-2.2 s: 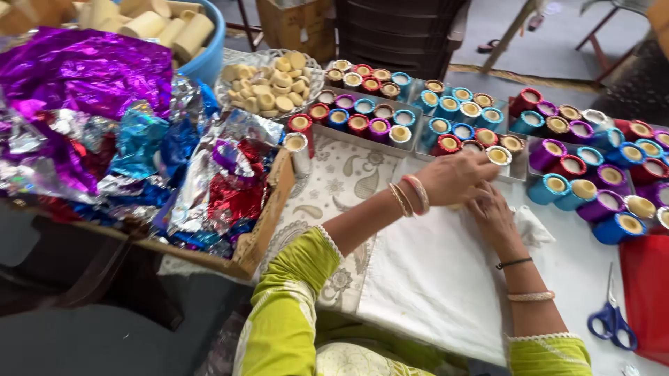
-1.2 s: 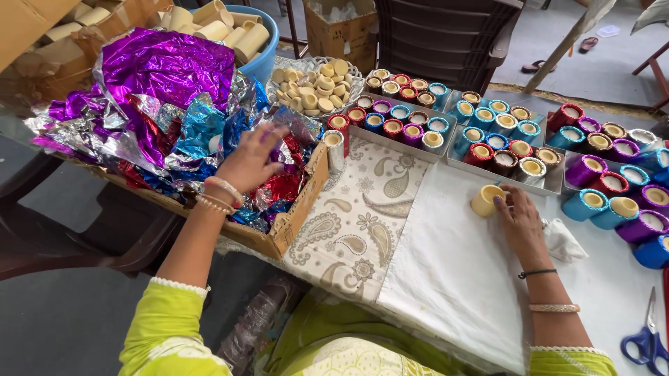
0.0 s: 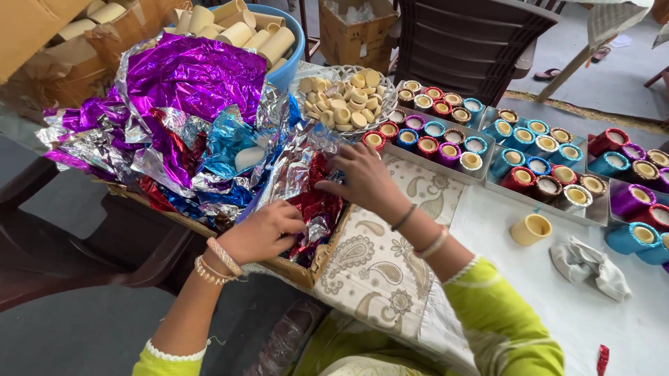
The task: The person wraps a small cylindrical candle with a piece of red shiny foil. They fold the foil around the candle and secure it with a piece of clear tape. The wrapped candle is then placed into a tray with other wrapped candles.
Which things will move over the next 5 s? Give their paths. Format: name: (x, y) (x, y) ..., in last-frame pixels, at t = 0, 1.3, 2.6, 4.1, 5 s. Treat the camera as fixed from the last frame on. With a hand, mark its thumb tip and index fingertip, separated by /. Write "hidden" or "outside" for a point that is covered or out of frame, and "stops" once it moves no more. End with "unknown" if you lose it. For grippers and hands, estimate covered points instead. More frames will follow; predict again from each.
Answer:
red foil sheet with silver back: (314, 204) (302, 191) (361, 158) (436, 171) (444, 171)
crumpled red foil piece: hidden hidden (325, 188) (316, 174) (311, 185)
left hand: (293, 239)/(300, 232) (289, 170)/(280, 167) (310, 202)/(314, 190) (320, 210)/(328, 194) (305, 208)/(320, 200)
right hand: (317, 184)/(330, 170) (330, 202)/(311, 206) (385, 155)/(383, 148) (481, 155)/(474, 145) (488, 148)/(480, 141)

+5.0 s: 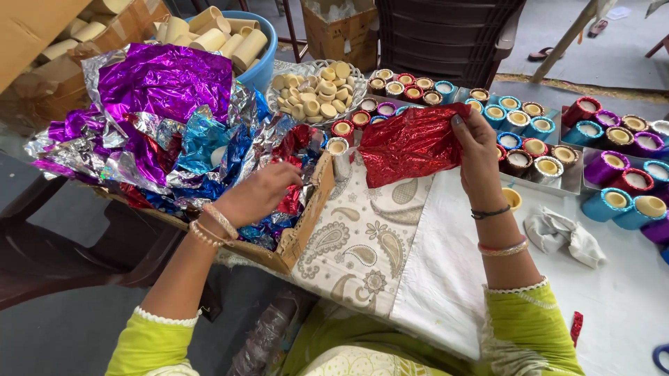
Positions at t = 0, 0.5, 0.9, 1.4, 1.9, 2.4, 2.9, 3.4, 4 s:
red foil sheet with silver back: (412, 144) (416, 144) (416, 145) (414, 146) (417, 141) (418, 141) (423, 140) (429, 137) (432, 134)
crumpled red foil piece: (291, 172) (303, 168) hidden hidden hidden hidden (288, 206) (287, 202) (287, 195)
left hand: (286, 195)/(300, 185) (298, 184)/(293, 150) (294, 208)/(304, 199) (301, 198)/(303, 185) (296, 201)/(302, 190) (290, 204)/(300, 194) (285, 201)/(296, 187) (289, 203)/(302, 192) (365, 129)/(360, 122)
right hand: (456, 118)/(448, 111) (460, 118)/(452, 113) (461, 120)/(453, 115) (458, 122)/(451, 117) (462, 118)/(454, 114) (463, 118)/(455, 114) (472, 117)/(465, 110) (479, 115)/(472, 105) (480, 114)/(472, 108)

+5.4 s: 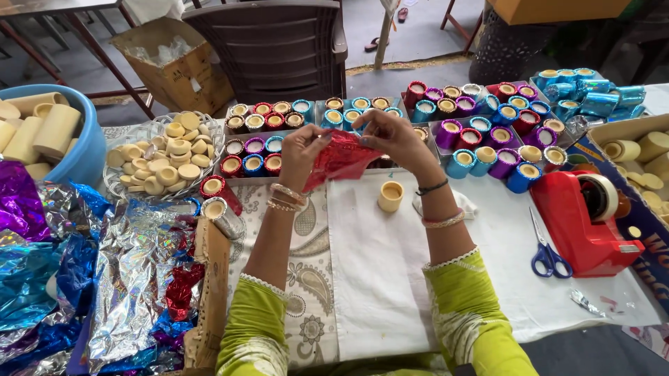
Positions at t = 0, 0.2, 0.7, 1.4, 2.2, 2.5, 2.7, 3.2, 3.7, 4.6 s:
red foil sheet with silver back: (341, 157) (344, 154) (354, 161) (345, 162) (346, 165) (344, 163) (349, 163) (356, 165) (342, 164) (328, 162)
narrow red foil scrap: (496, 276) (496, 276) (496, 276) (496, 276) (496, 276) (496, 276) (496, 276) (496, 276) (496, 276) (509, 272)
small silver foil scrap: (585, 303) (585, 303) (585, 303) (585, 303) (585, 303) (585, 303) (585, 303) (585, 303) (615, 294) hidden
right hand: (358, 142)/(355, 128) (361, 139)/(356, 126) (363, 126)/(361, 126) (365, 127)/(364, 122) (451, 128)/(452, 123) (511, 222)/(513, 210) (556, 267)/(558, 261) (627, 295)/(622, 289) (638, 291)/(639, 284) (495, 268)/(502, 261)

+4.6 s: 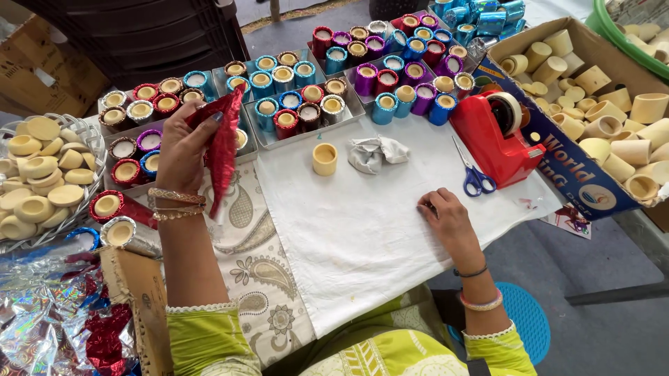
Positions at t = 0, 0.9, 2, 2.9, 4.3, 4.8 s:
red foil sheet with silver back: (222, 146) (221, 149) (255, 144) (263, 154) (263, 153) (258, 148)
narrow red foil scrap: (431, 208) (430, 217) (427, 222) hidden hidden (538, 194)
left hand: (214, 116)/(215, 111) (216, 116)/(222, 112) (225, 124)/(224, 120) (232, 123)/(234, 121) (233, 123)/(236, 119) (247, 124)/(250, 119)
right hand: (418, 209)/(423, 201) (537, 190)/(549, 180) (420, 219)/(420, 210) (417, 220)/(415, 214) (529, 193)/(532, 185) (380, 147)/(384, 121)

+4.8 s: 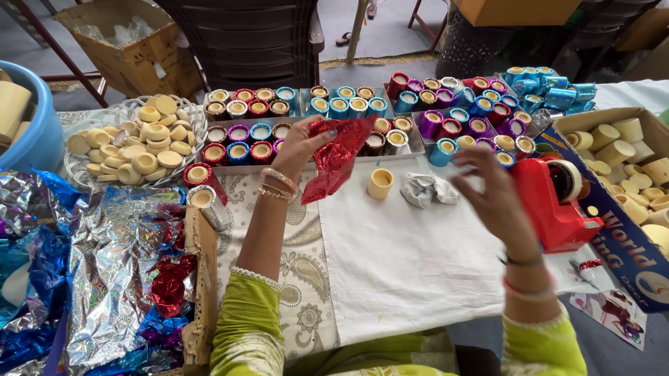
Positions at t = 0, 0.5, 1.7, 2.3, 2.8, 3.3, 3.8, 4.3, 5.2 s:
red foil sheet with silver back: (337, 157) (362, 174) (380, 164) (386, 161) (375, 154) (372, 153) (364, 181) (370, 187) (364, 216)
left hand: (334, 134)/(337, 131) (348, 144)/(351, 137) (357, 171)/(355, 137) (358, 163)/(354, 135) (345, 146)/(340, 136) (365, 167)/(363, 157) (365, 161)/(367, 152) (369, 155)/(370, 150) (379, 178)/(381, 171)
right hand: (451, 179)/(459, 157) (382, 166)/(388, 150) (395, 159)/(390, 150) (401, 154)/(397, 146) (384, 166)/(389, 144) (393, 161)/(388, 148) (386, 165)/(385, 160) (385, 166)/(386, 166) (391, 163)/(386, 163)

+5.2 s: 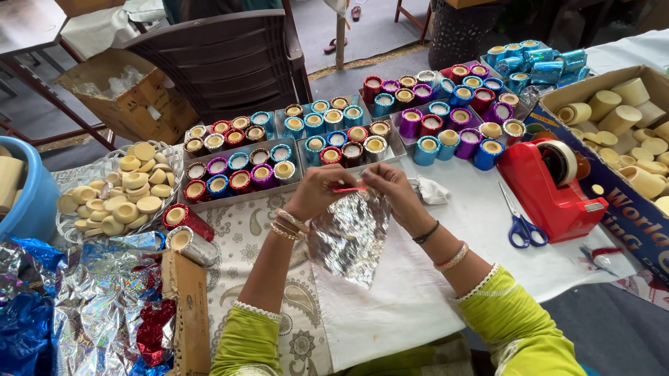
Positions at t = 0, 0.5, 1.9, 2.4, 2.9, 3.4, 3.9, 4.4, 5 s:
red foil sheet with silver back: (348, 232) (336, 231) (336, 224) (330, 229) (336, 217) (343, 228) (350, 229) (345, 206) (340, 214)
left hand: (356, 192)/(357, 185) (339, 194)/(342, 186) (332, 197)/(332, 189) (336, 192)/(335, 186) (339, 193)/(338, 187) (337, 185)/(336, 183) (335, 202)/(336, 184) (321, 181)/(319, 168) (322, 184)/(322, 175)
right hand: (368, 175)/(363, 175) (397, 162)/(397, 159) (538, 219)/(536, 212) (350, 190)/(345, 187) (355, 191)/(358, 192) (357, 190)/(358, 180) (361, 191)/(365, 177) (359, 197)/(364, 167) (363, 204)/(358, 180)

